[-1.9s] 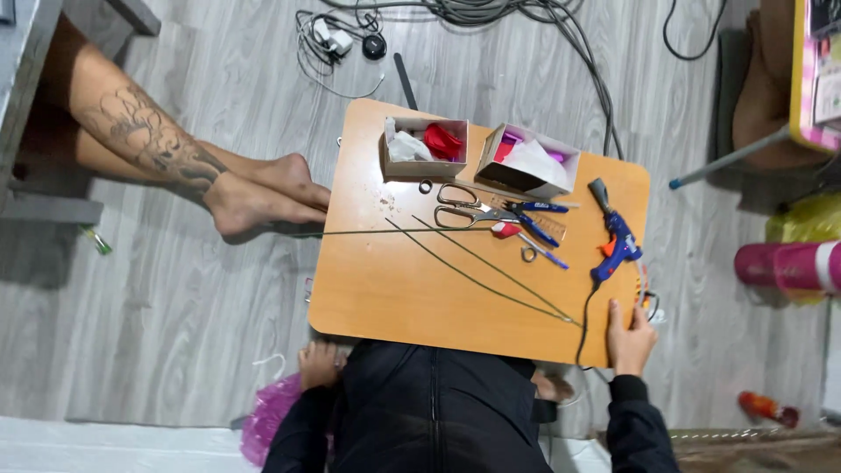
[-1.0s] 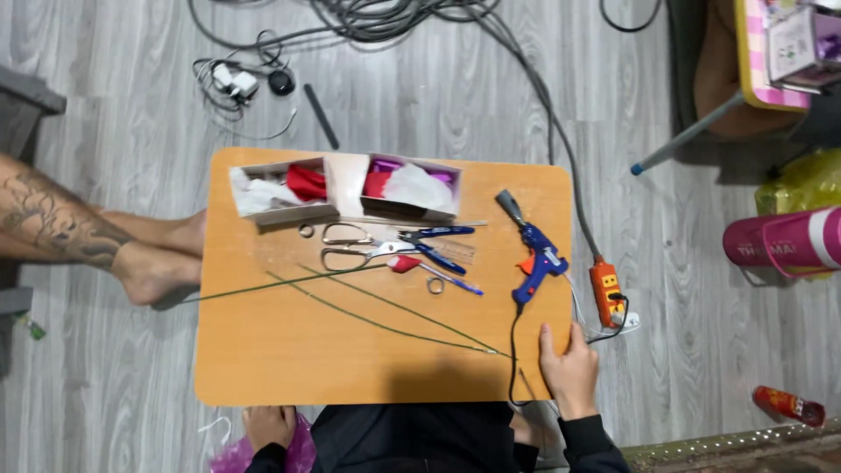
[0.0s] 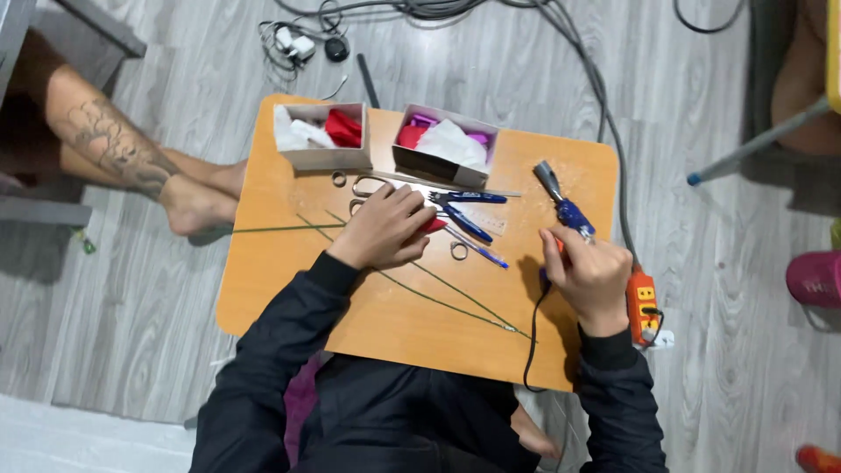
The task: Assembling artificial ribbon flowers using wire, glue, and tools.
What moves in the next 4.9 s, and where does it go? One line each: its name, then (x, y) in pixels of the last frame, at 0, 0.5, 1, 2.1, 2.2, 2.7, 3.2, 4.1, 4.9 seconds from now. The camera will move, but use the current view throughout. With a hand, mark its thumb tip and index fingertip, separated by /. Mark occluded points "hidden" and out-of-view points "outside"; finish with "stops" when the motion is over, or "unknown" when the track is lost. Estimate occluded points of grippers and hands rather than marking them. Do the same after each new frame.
red ribbon petal: hidden hidden hidden hidden hidden (340, 118) (343, 124) (322, 124) (440, 223)
green wire stem with red bud: (322, 227) (317, 200) (316, 233) (323, 229) stops
left hand: (428, 237)/(426, 212) (432, 223)/(435, 201) (431, 240)/(435, 218) (357, 154)/(356, 134) (357, 154)/(357, 131) (334, 135)/(328, 119) (332, 137)/(332, 126) (305, 132)/(300, 123) (441, 238)/(445, 231)
right hand: (550, 229)/(557, 235) (470, 226)/(473, 218) (461, 241)/(462, 233) (467, 238)/(467, 232) (467, 238)/(467, 232) (468, 241)/(468, 234) (469, 240)/(470, 235) (469, 241)/(470, 236) (475, 235)/(475, 204)

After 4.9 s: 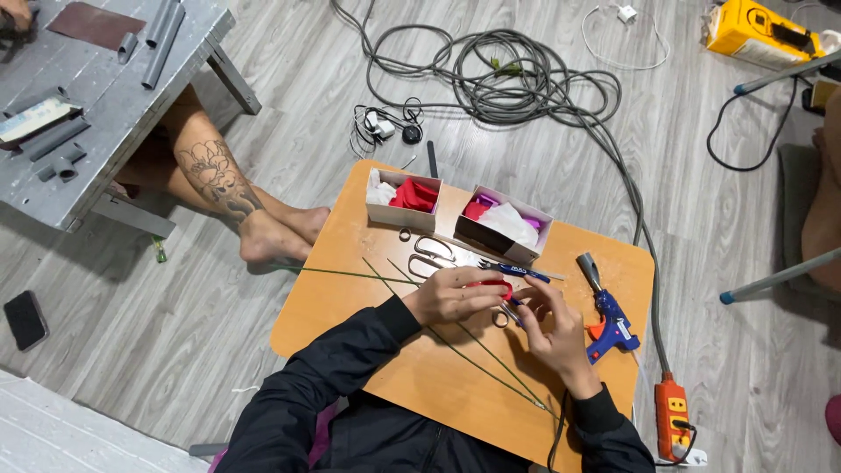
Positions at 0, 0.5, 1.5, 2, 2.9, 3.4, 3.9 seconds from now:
red ribbon petal: (493, 288) (503, 295) (511, 301) (510, 300) (501, 297) stops
left hand: (493, 302)/(500, 295) (494, 311)/(509, 304) (498, 316)/(515, 312) (496, 314)/(515, 313) (491, 296)/(501, 278) (492, 296)/(498, 275) (472, 273)/(485, 263)

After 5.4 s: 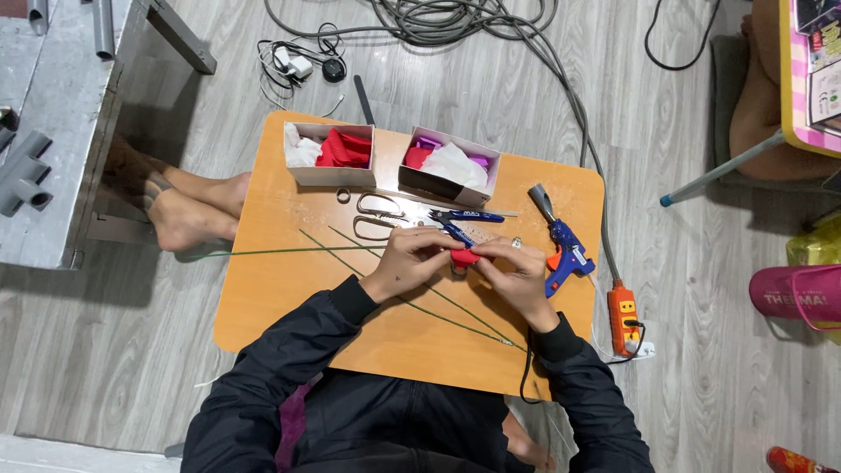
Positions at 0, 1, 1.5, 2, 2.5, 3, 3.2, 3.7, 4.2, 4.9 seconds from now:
red ribbon petal: (464, 256) (466, 249) (474, 255) (471, 258) (464, 258) (465, 264) (466, 263) (443, 228) (425, 227) (418, 217)
left hand: (451, 253)/(459, 243) (458, 261)/(461, 232) (458, 259)/(462, 249) (461, 260)/(464, 250) (453, 244)/(455, 252) (455, 251)/(451, 256) (458, 256)/(454, 257) (430, 220)/(431, 217) (412, 211)/(418, 209) (411, 205)/(411, 193)
right hand: (476, 257)/(475, 248) (481, 250)/(480, 243) (472, 252)/(474, 238) (483, 245)/(482, 247) (473, 256)/(473, 250) (474, 255)/(474, 255) (472, 254)/(472, 253) (493, 235)/(495, 237) (485, 240)/(488, 233) (484, 243)/(483, 237)

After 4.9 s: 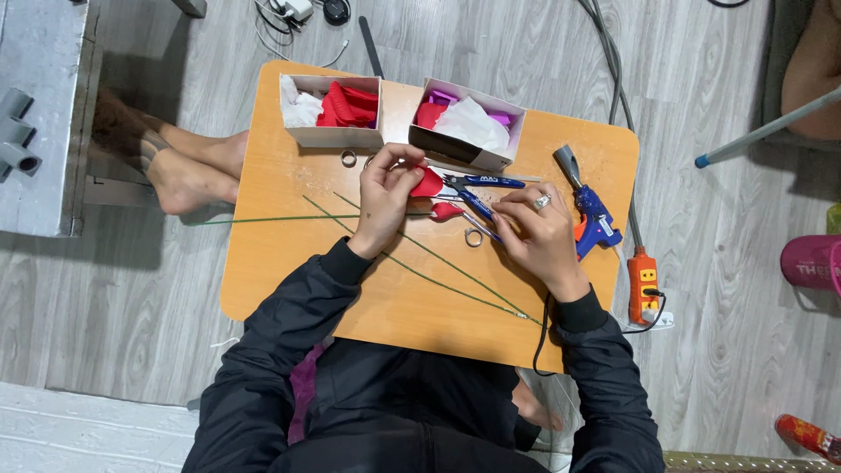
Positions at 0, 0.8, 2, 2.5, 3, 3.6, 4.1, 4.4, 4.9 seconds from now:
red ribbon petal: (426, 183) (328, 131) (394, 177) (421, 197) (422, 196) (435, 198) (445, 199) (434, 199) (429, 187)
metal scissors: (390, 195) (378, 205) (549, 296) (634, 237) (614, 208) (596, 209) (599, 225) (586, 215) (583, 208)
left hand: (418, 169)/(418, 156) (313, 130)/(298, 125) (382, 168)/(369, 157) (412, 189)/(403, 175) (435, 194)/(426, 166) (445, 203)/(421, 163) (445, 202)/(427, 156) (445, 198)/(448, 180) (431, 188)/(421, 180)
right hand: (498, 213)/(498, 206) (389, 198)/(392, 190) (600, 287)/(588, 282) (630, 262)/(630, 258) (650, 238)/(609, 244) (573, 231)/(570, 198) (550, 240)/(551, 198) (557, 221)/(591, 196) (558, 236)/(550, 216)

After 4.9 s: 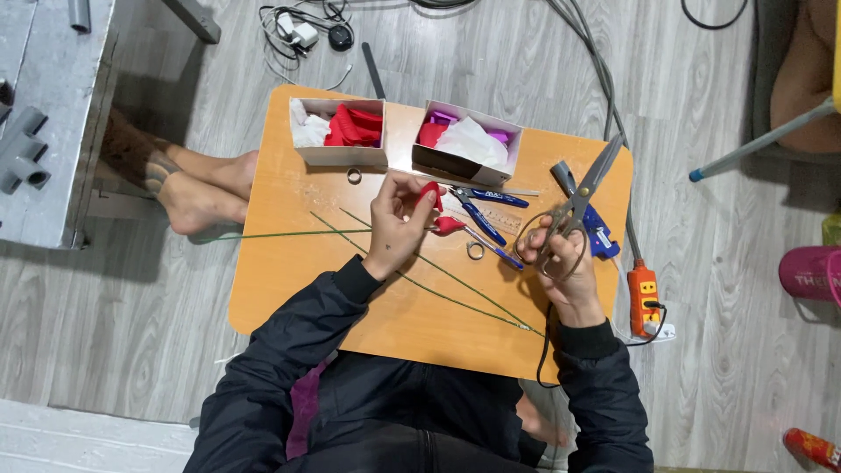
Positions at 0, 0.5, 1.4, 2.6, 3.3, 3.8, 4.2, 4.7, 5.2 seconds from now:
red ribbon petal: (430, 194) (436, 198) (431, 202) (438, 217) (438, 221) (438, 221) (439, 219) stops
metal scissors: (574, 208) (509, 233) (490, 233) (475, 233) (475, 234) (475, 235) (475, 235) (481, 237) (476, 233)
left hand: (431, 196)/(422, 188) (430, 201)/(431, 194) (446, 202)/(441, 190) (449, 217)/(446, 203) (450, 222)/(442, 204) (450, 221)/(441, 203) (451, 220)/(439, 202) (449, 215)/(441, 192) (446, 212)/(447, 197)
right hand: (556, 241)/(548, 221) (498, 251)/(500, 235) (492, 247)/(496, 233) (472, 252)/(495, 244) stops

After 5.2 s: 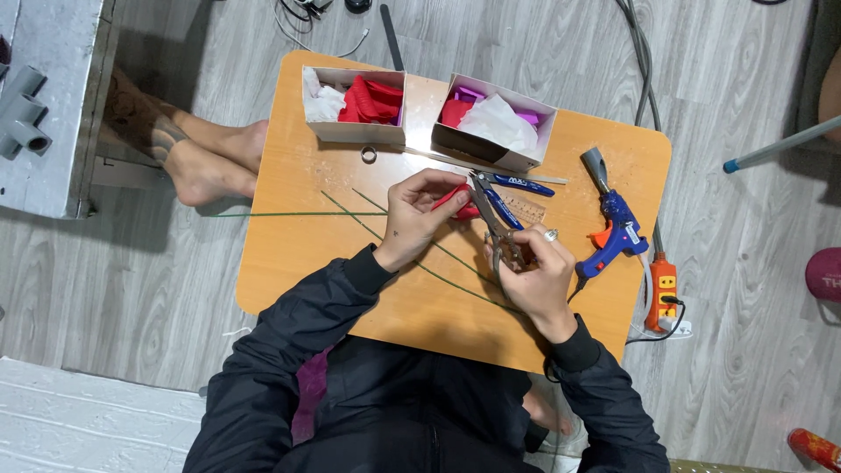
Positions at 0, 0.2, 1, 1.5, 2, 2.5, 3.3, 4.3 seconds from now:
red ribbon petal: (452, 198) (449, 201) (449, 204) (449, 206) (450, 206) (458, 194) (466, 194) (427, 159)
metal scissors: (491, 222) (491, 223) (490, 224) (489, 225) (491, 226) (511, 230) (513, 227) (505, 215)
left hand: (461, 197)/(462, 180) (463, 203)/(464, 187) (463, 203)/(458, 182) (464, 204)/(457, 184) (464, 203)/(456, 185) (459, 191)/(463, 183) (464, 196)/(470, 180) (418, 158)/(396, 148)
right hand: (487, 245)/(512, 240) (488, 245)/(513, 240) (490, 243)/(513, 239) (492, 242)/(514, 239) (494, 243)/(514, 240) (495, 239)/(511, 239) (499, 239)/(512, 239) (519, 234)/(533, 215)

